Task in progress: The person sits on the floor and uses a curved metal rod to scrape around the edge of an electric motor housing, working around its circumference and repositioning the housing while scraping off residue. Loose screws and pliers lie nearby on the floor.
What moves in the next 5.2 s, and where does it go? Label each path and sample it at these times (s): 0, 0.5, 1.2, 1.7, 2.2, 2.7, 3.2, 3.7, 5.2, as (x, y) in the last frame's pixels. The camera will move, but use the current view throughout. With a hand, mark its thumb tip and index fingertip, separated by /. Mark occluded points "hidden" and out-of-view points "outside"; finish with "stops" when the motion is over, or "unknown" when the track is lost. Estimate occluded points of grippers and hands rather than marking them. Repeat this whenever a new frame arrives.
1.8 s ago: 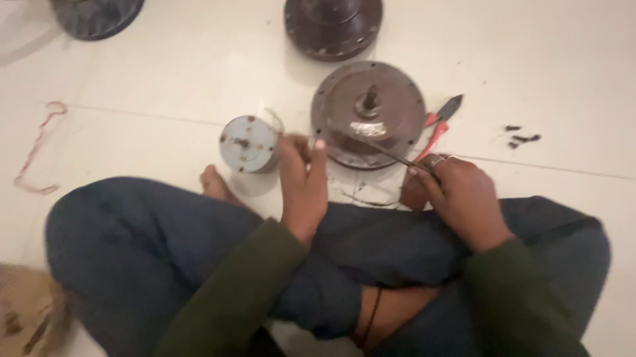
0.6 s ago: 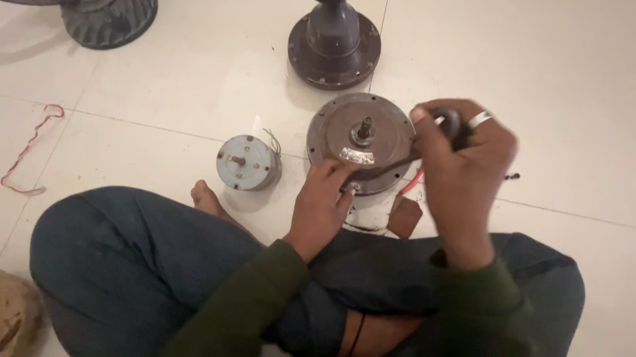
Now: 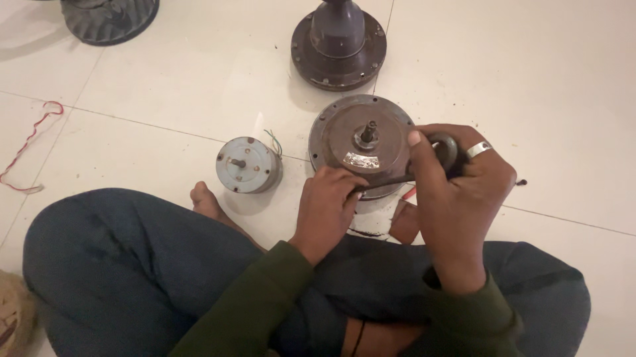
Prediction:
curved metal rod with looped handle: (409, 177) (403, 183) (391, 183) (397, 165) (411, 175) (412, 183) (433, 183) (478, 180) (421, 193)
right hand: (416, 135)/(420, 134) (410, 145)/(416, 142) (393, 186)/(390, 144) (385, 161)/(412, 145) (419, 170)/(423, 136) (421, 183)/(423, 146) (447, 171)/(460, 140) (520, 155)/(528, 138) (437, 184)/(435, 154)

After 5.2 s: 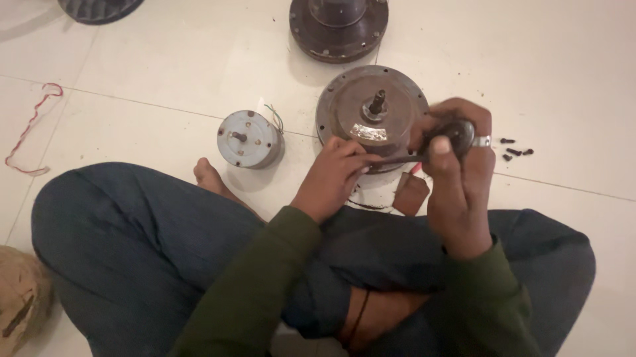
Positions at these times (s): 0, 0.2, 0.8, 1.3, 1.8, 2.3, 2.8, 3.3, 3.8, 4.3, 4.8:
curved metal rod with looped handle: (425, 156) (426, 151) (418, 138) (421, 139) (413, 148) (394, 132) (413, 132) (416, 132) (418, 130) (549, 157) (514, 153)
left hand: (366, 171)/(379, 158) (365, 170)/(373, 159) (362, 165)/(369, 157) (362, 166)/(372, 158) (359, 168)/(377, 158) (360, 167)/(373, 156) (363, 168)/(374, 155) (366, 173)/(371, 160) (373, 174)/(360, 157) (377, 172)/(370, 161) (379, 171)/(376, 167)
right hand: (441, 144)/(440, 115) (448, 127)/(432, 107) (488, 69)/(446, 90) (486, 95)/(454, 116) (480, 87)/(441, 124) (411, 83)/(382, 111) (449, 95)/(397, 111) (477, 73)/(432, 79) (512, 110)/(456, 100) outside/(589, 142) (623, 123)/(577, 125)

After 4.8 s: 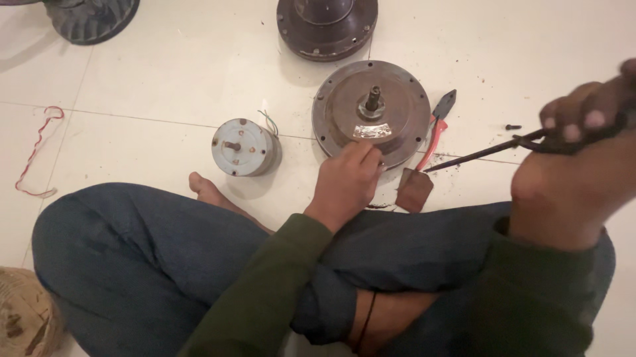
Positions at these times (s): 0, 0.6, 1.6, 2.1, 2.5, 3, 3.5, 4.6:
curved metal rod with looped handle: (522, 141) (464, 151) (488, 101) (488, 103) (470, 103) (470, 172) (534, 148) (462, 152)
round brown motor housing with shaft and label: (371, 115) (372, 115) (376, 121) (369, 125) (371, 125) (379, 131) (375, 128) (359, 112)
left hand: (381, 169)/(377, 165) (379, 169)/(379, 162) (426, 76)/(429, 66) (408, 90)/(413, 82) (410, 97)/(417, 89) (416, 119)/(427, 113) (411, 104)/(420, 98) (374, 172)/(383, 156)
right hand: outside/(589, 106) (509, 66)/(483, 90) (474, 81)/(466, 90) (471, 79)/(461, 88) (453, 84)/(449, 88) (495, 68)/(489, 73) (612, 60)/(589, 69) (450, 123)/(456, 104)

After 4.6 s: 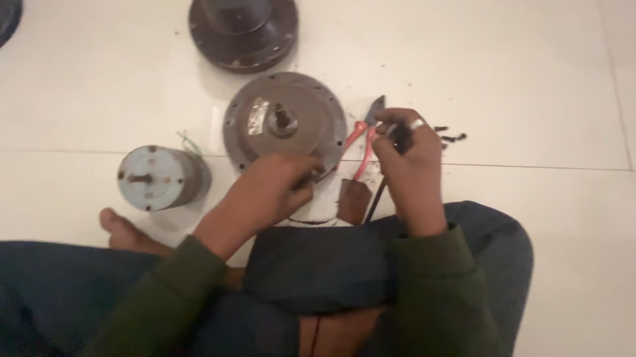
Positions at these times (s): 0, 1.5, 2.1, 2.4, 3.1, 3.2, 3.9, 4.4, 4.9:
curved metal rod with looped handle: (390, 164) (373, 168) (377, 167) (379, 169) (381, 169) (380, 169) (369, 140) (377, 149) (381, 150)
right hand: (375, 136)/(378, 116) (393, 134)/(392, 139) (396, 134)/(396, 137) (399, 134)/(398, 135) (399, 134)/(398, 137) (396, 133)/(396, 136) (388, 94)/(396, 97) (397, 107)/(402, 113) (398, 109)/(404, 116)

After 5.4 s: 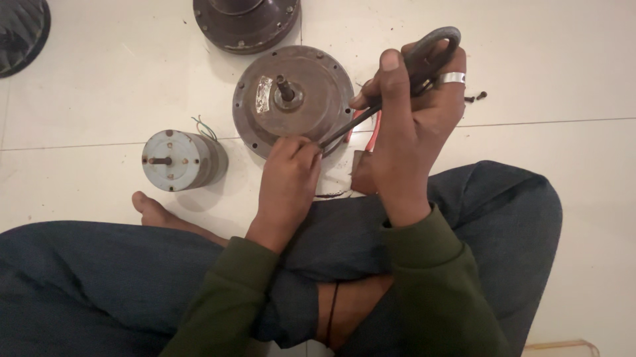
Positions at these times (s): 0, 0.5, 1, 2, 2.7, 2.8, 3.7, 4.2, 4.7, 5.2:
curved metal rod with looped handle: (380, 106) (381, 105) (366, 110) (363, 104) (363, 105) (367, 104) (318, 115) (296, 124) (304, 104) (299, 110)
left hand: (318, 158)/(317, 152) (321, 156)/(321, 145) (325, 154)/(321, 138) (327, 154)/(323, 139) (326, 152)/(324, 140) (325, 152)/(323, 139) (326, 153)/(324, 141) (322, 152)/(322, 137) (324, 146)/(319, 136) (320, 148)/(320, 126)
right hand: (392, 61)/(402, 64) (392, 62)/(404, 66) (374, 68)/(388, 69) (380, 69)/(395, 34) (407, 76)/(394, 42) (420, 83)/(392, 44) (325, 90)/(337, 33) (295, 138)/(305, 101) (305, 100)/(335, 65) (310, 95)/(308, 71)

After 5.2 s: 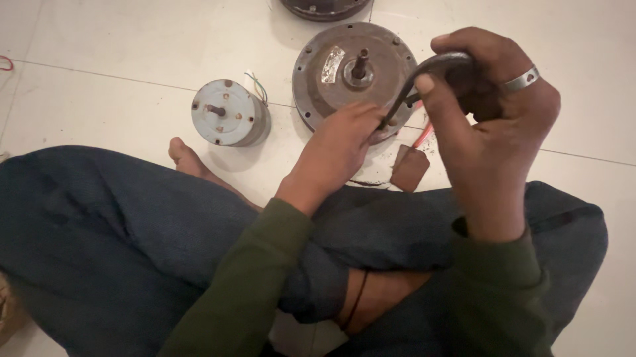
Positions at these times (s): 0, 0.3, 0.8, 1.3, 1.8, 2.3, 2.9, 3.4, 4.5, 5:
curved metal rod with looped handle: (409, 87) (424, 86) (417, 82) (425, 95) (430, 97) (425, 97) (410, 107) (399, 115) (479, 83) (445, 98)
left hand: (383, 134)/(388, 112) (372, 134)/(396, 102) (375, 137)/(381, 115) (372, 144)/(374, 130) (372, 143)/(375, 127) (371, 144)/(372, 132) (375, 138)/(376, 124) (366, 156)/(371, 129) (392, 138)/(390, 115) (389, 140)/(387, 120)
right hand: (423, 75)/(440, 49) (403, 93)/(431, 33) (448, 86)/(430, 43) (465, 80)/(440, 76) (478, 81)/(452, 89) (456, 70)/(442, 66) (415, 74)/(415, 58) (451, 55)/(405, 116) (621, 18)/(541, 84) (583, 27)/(501, 96)

